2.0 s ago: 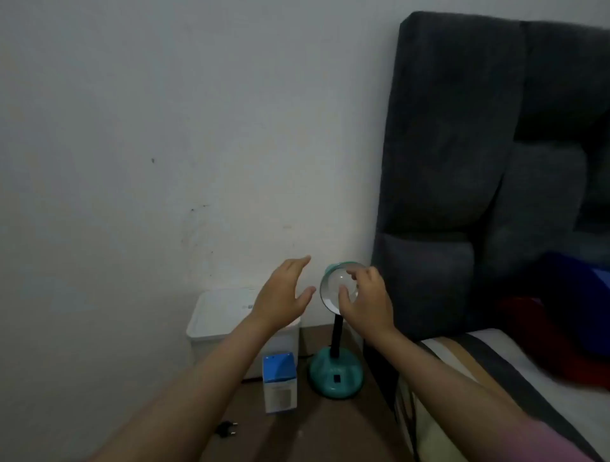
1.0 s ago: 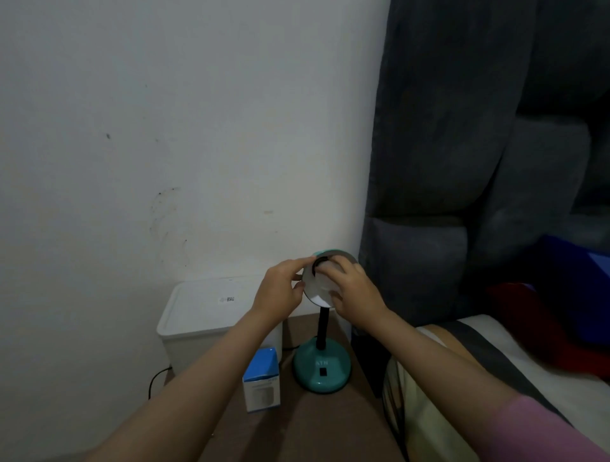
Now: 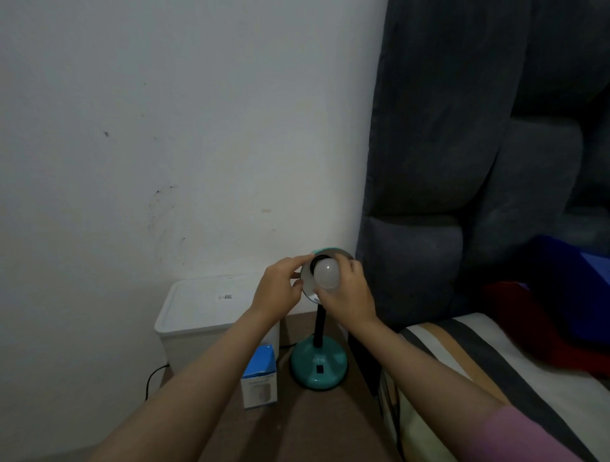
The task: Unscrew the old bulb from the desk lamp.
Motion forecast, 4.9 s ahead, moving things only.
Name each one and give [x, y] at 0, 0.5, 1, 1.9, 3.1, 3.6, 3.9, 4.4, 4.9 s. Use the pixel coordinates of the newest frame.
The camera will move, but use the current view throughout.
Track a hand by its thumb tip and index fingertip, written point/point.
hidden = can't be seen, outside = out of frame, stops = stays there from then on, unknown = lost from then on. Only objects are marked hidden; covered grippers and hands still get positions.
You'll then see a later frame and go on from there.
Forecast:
white light bulb: [327, 273] [327, 273] [327, 273] [327, 273] [327, 274] [326, 276] [328, 275] [329, 277] [340, 283]
right hand: [319, 285]/[332, 256] [321, 284]/[329, 253] [323, 280]/[330, 254] [318, 280]/[335, 254] [316, 273]/[336, 265] [322, 292]/[332, 256] [318, 271]/[338, 268] [321, 281]/[330, 265] [333, 297]/[339, 265]

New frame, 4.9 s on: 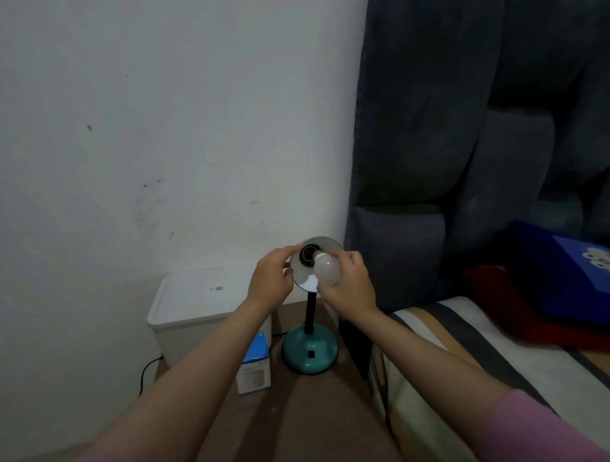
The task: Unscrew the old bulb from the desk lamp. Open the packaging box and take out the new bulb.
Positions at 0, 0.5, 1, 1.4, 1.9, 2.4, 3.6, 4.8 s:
white light bulb: [327, 268] [327, 293] [296, 367] [287, 377] [283, 370] [277, 386] stops
white light bulb: hidden hidden hidden hidden hidden hidden [244, 357] [250, 340]
blue and white bulb carton: [254, 365] [254, 365] [253, 363] [252, 362] [251, 361] [247, 368] [244, 369] [243, 374]
left hand: [288, 270]/[301, 243] [284, 294]/[280, 264] [259, 356]/[249, 334] [249, 361]/[245, 341] [251, 360]/[242, 343] [247, 369]/[237, 352] [239, 362]/[228, 331] [240, 370]/[230, 332]
right hand: [321, 283]/[327, 252] [319, 305]/[331, 279] [289, 377]/[299, 355] [281, 383]/[292, 360] [276, 363]/[282, 345] [267, 370]/[262, 353] [254, 360]/[257, 326] [244, 339]/[259, 328]

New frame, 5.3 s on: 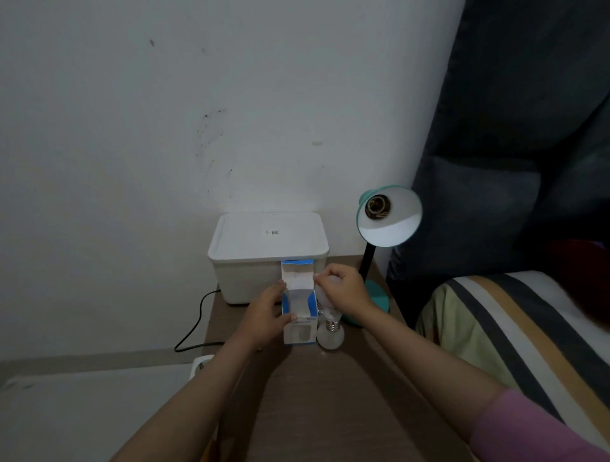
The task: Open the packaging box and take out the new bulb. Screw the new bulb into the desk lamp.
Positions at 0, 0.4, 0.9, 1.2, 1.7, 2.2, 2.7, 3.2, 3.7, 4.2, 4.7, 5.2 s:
white light bulb: [330, 299] [335, 298] [330, 311] [329, 311] [334, 304] [420, 237] [401, 220] [393, 217] [392, 214] stops
blue and white bulb carton: [299, 315] [299, 316] [302, 317] [302, 317] [304, 317] [311, 323] stops
left hand: [295, 313]/[283, 278] [296, 315]/[280, 278] [294, 312]/[290, 294] [292, 313]/[289, 298] [298, 307]/[295, 291] [354, 250]/[346, 221] [367, 230]/[370, 191] [362, 232]/[369, 195] stops
right hand: [314, 273]/[319, 284] [315, 284]/[316, 270] [311, 306]/[313, 299] [313, 309]/[314, 305] [323, 309]/[320, 289] [404, 240]/[427, 214] [393, 237]/[397, 207] [384, 231]/[392, 202] [381, 227]/[399, 199] [381, 226]/[390, 204] [377, 233]/[391, 202] [377, 229]/[388, 198]

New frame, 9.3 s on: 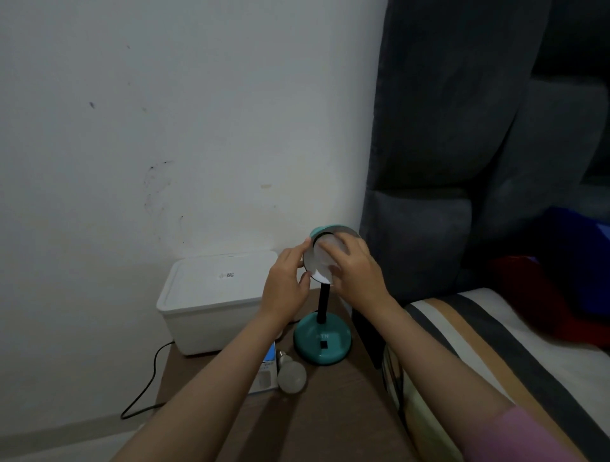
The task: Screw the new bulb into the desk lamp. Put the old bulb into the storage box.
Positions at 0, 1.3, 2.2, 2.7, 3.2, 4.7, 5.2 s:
white storage box lid: [221, 280] [221, 280] [221, 280] [224, 279] [217, 273] outside outside
left hand: [309, 271]/[310, 238] [311, 271]/[309, 237] [196, 308]/[169, 287] [197, 302]/[172, 290] [184, 315]/[152, 296] outside/[201, 424] [206, 304]/[167, 287]
right hand: [333, 270]/[323, 240] [325, 267]/[325, 233] [250, 292]/[263, 260] [239, 298]/[266, 273] [227, 305]/[258, 271] [297, 444]/[312, 416] [281, 398]/[286, 353]

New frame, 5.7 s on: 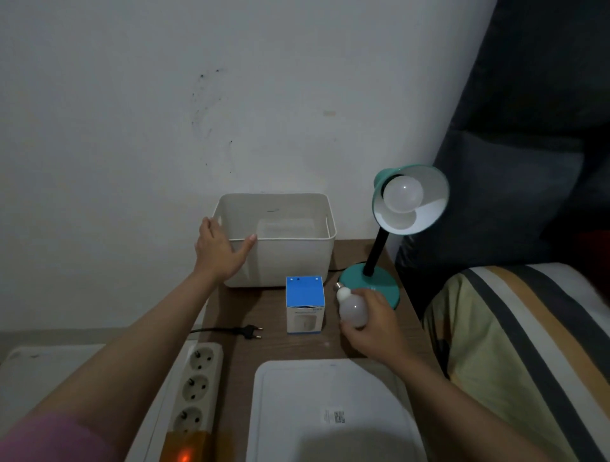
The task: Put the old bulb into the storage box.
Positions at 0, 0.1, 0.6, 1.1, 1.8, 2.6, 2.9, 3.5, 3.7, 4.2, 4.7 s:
white light bulb: [352, 307] [354, 290] [291, 203] [285, 211] [289, 216] [289, 216] [289, 216] hidden hidden hidden hidden
white storage box lid: [334, 419] [334, 419] [334, 419] [334, 419] [334, 419] [331, 385] [328, 357] [272, 221] [278, 212] [278, 221] [277, 219]
left hand: [254, 235]/[211, 218] [254, 235]/[211, 218] [253, 234]/[209, 218] [254, 234]/[210, 218] [272, 286]/[237, 262] outside/[275, 439] outside/[273, 414] [232, 246]/[214, 235] [242, 224]/[227, 221] [244, 232]/[229, 231] [246, 230]/[231, 226]
right hand: [343, 319]/[351, 294] [344, 305]/[353, 277] [287, 215]/[291, 191] [292, 214]/[287, 197] [313, 278]/[313, 248] outside/[398, 426] outside/[402, 401] [292, 251]/[317, 239] [297, 229]/[317, 223] [292, 235]/[310, 233] [290, 236]/[313, 225]

